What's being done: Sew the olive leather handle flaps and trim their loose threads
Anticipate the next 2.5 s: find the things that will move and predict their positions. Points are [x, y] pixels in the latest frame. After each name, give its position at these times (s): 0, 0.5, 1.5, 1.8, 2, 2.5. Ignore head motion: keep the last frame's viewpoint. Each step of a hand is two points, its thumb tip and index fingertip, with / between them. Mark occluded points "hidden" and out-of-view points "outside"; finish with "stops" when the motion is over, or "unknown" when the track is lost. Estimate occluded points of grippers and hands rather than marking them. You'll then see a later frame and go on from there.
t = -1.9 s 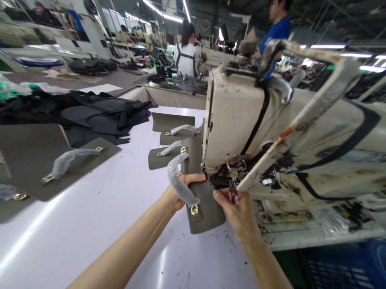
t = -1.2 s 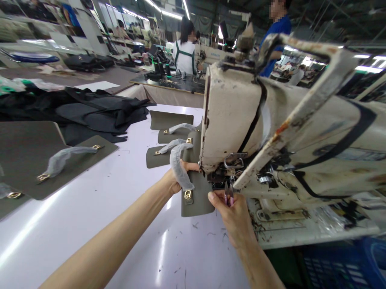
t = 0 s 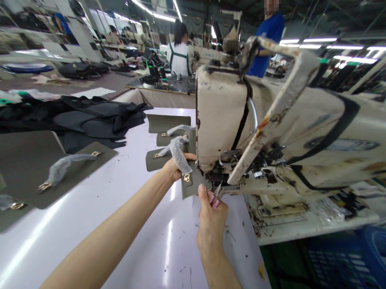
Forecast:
olive leather flap with wrapped handle: [192, 166] [187, 163] [163, 206] [157, 208] [154, 210] [157, 207]
pink thread snips: [215, 197] [214, 195] [226, 202] [226, 199] [225, 201] [226, 196]
left hand: [198, 158]/[200, 158] [193, 154]/[197, 155] [174, 219]/[176, 248] [182, 211]/[183, 188] [197, 201]/[202, 182] [200, 202]/[203, 181]
right hand: [202, 187]/[204, 208] [201, 182]/[197, 197] [211, 192]/[212, 209] [209, 193]/[206, 204] stops

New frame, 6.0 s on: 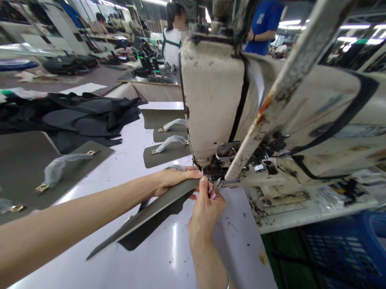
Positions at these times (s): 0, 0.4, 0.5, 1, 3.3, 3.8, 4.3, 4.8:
olive leather flap with wrapped handle: [154, 213] [179, 235] [187, 237] [206, 232] hidden [107, 235] stops
olive leather flap with wrapped handle: [69, 172] [69, 172] [69, 172] [69, 172] [69, 172] [69, 168] [122, 189] [177, 206]
pink thread snips: [214, 189] [220, 193] [222, 193] [229, 188] hidden hidden [186, 237] [214, 230]
right hand: [205, 178]/[195, 183] [205, 182]/[199, 191] [206, 182]/[200, 191] [209, 182]/[206, 187] unknown

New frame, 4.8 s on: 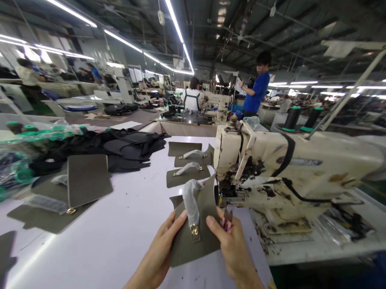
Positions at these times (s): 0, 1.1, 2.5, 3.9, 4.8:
olive leather flap with wrapped handle: [195, 218] [203, 182] [200, 177] [182, 206] [190, 216]
pink thread snips: [227, 221] [231, 205] [226, 204] [230, 205] [233, 207]
left hand: [187, 214]/[190, 207] [202, 181]/[199, 176] [202, 178]/[196, 171] [198, 212]/[195, 208] [223, 240]/[224, 255]
right hand: [208, 217]/[204, 208] [220, 197]/[213, 208] [217, 194]/[209, 200] [221, 196]/[220, 212] [223, 200]/[227, 215]

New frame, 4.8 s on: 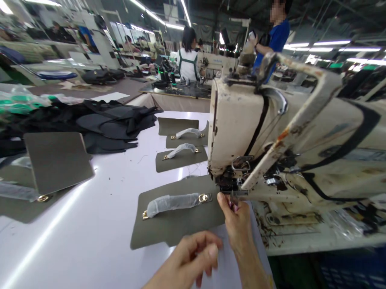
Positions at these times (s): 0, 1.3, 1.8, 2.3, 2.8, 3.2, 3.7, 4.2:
olive leather flap with wrapped handle: hidden [184, 161] [174, 129] [176, 132] stops
olive leather flap with wrapped handle: [178, 210] [180, 208] [180, 208] [189, 206] [189, 208] [189, 207] [188, 204] [172, 199]
pink thread snips: [233, 203] [200, 185] [207, 207] [243, 217] [249, 214] [249, 222] [240, 217] [237, 217]
left hand: [217, 252]/[218, 265] [164, 176]/[171, 169] [190, 141]/[194, 129] [218, 225]/[231, 238] [215, 219]/[218, 233] [213, 221]/[217, 236] [190, 242]/[195, 244] [212, 194]/[211, 178]
right hand: [220, 194]/[225, 213] [204, 180]/[195, 178] [198, 208]/[192, 211] [229, 208]/[223, 213] [223, 213]/[219, 206] [226, 219]/[225, 204] [221, 211]/[218, 220] [217, 211]/[227, 230]

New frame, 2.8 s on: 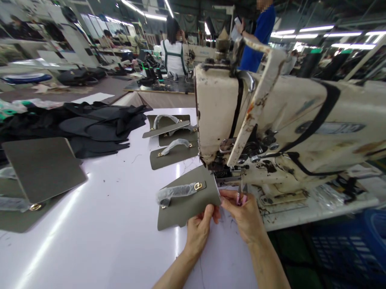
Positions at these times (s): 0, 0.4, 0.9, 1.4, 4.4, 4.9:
olive leather flap with wrapped handle: [186, 198] [187, 198] [186, 195] [169, 191] [163, 189] [174, 217]
pink thread snips: [242, 195] [242, 203] [235, 200] [231, 200] [217, 186] [219, 187]
left hand: [213, 205]/[216, 217] [210, 207]/[215, 219] [190, 227]/[195, 228] [207, 183]/[205, 168] [204, 172]/[199, 167] [203, 174]/[202, 182]
right hand: [218, 197]/[215, 192] [221, 203]/[220, 190] [217, 197]/[215, 205] [213, 197]/[224, 213] [208, 176]/[199, 184] [208, 177]/[203, 187]

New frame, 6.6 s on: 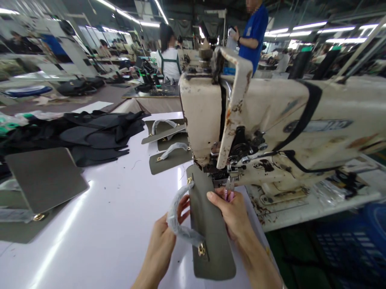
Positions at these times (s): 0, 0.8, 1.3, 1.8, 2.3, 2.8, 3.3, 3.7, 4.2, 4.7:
olive leather flap with wrapped handle: [208, 223] [211, 220] [209, 220] [209, 210] [206, 201] [207, 198] [203, 193] [198, 190] [189, 189] [187, 185]
pink thread snips: [229, 191] [235, 197] [235, 195] [233, 185] [228, 182] [229, 180] [227, 183] [225, 183] stops
left hand: [180, 208]/[185, 199] [206, 201]/[203, 196] [203, 184]/[210, 189] [201, 176]/[203, 177] [206, 177]/[209, 177] [206, 174]/[202, 169] [207, 173]/[205, 170] [207, 173]/[206, 170] unknown
right hand: [208, 193]/[208, 199] [216, 195]/[214, 204] [216, 195]/[216, 207] [214, 185]/[213, 193] [214, 178]/[213, 186] [215, 177]/[217, 187] [213, 177]/[214, 189] [212, 177]/[213, 191] [210, 177]/[207, 190] [210, 178]/[206, 189]

